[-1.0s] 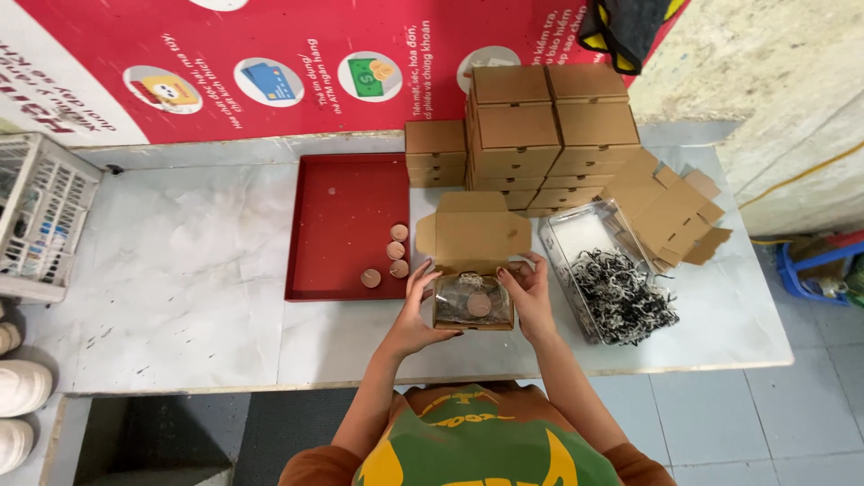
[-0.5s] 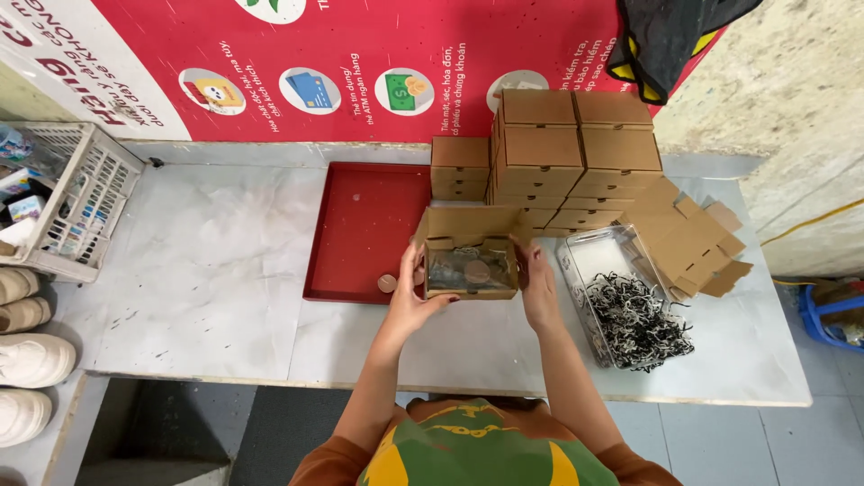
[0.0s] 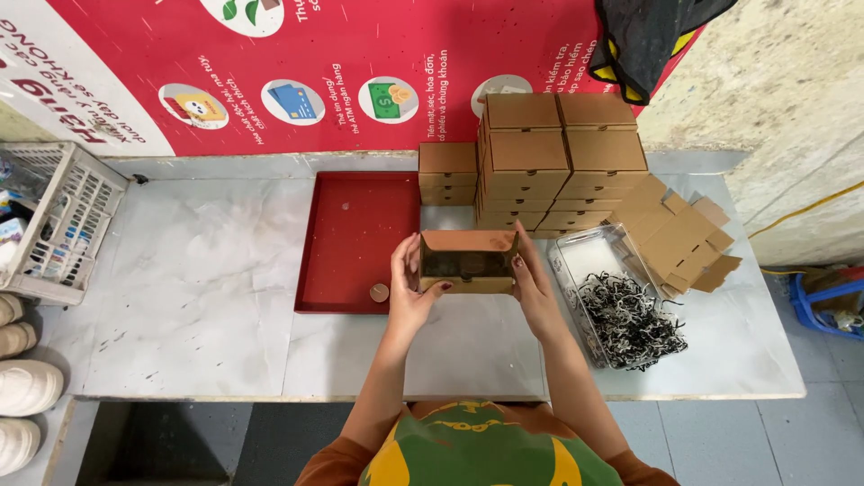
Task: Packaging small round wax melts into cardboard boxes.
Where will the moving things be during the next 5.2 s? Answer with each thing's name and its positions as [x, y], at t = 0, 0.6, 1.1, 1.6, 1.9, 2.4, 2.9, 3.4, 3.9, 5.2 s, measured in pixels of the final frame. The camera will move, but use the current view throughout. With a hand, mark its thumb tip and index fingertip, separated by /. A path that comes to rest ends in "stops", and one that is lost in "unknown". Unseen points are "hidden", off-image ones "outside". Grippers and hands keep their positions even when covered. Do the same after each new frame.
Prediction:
small brown cardboard box with hinged lid: [467, 262] [472, 251] [471, 254] [469, 254] [474, 252] [474, 252] [470, 246] [473, 245] [452, 251] [445, 143]
left hand: [445, 281]/[418, 236] [470, 285]/[413, 236] [473, 285]/[416, 257] [468, 284]/[411, 256] [474, 285]/[423, 250] [468, 286]/[427, 242] [458, 265]/[424, 223] [458, 267]/[432, 224] [427, 264]/[414, 239] [423, 175]/[401, 153]
right hand: [519, 257]/[516, 227] [511, 248]/[526, 238] [515, 246]/[516, 240] [556, 242]/[564, 221] [516, 256]/[516, 238] [534, 247]/[522, 218] [522, 258]/[518, 230] [507, 259]/[508, 233] [494, 259]/[503, 237] [458, 214]/[450, 202]

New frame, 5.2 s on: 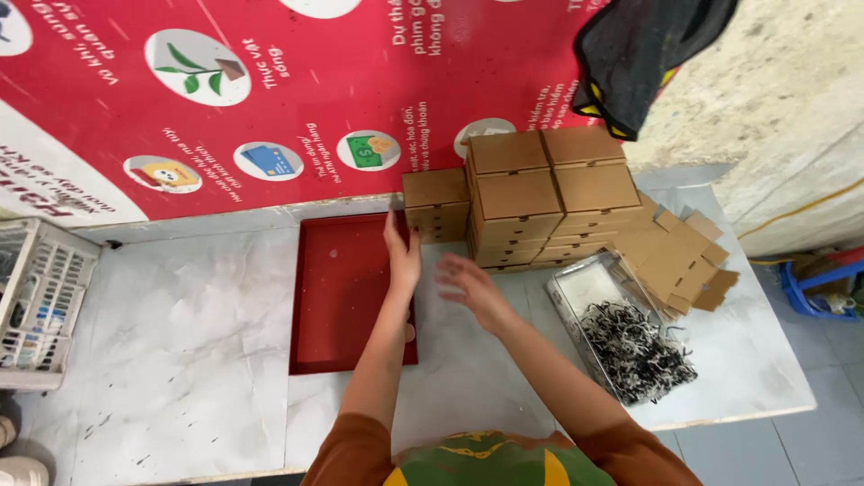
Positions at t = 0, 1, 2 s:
flat unfolded cardboard box blank: [666, 257] [656, 247] [586, 298]
left hand: [415, 230]/[390, 210] [651, 316]/[657, 304] [539, 319]/[542, 311]
right hand: [457, 272]/[446, 257] [656, 292]/[658, 279] [652, 330]/[682, 305]

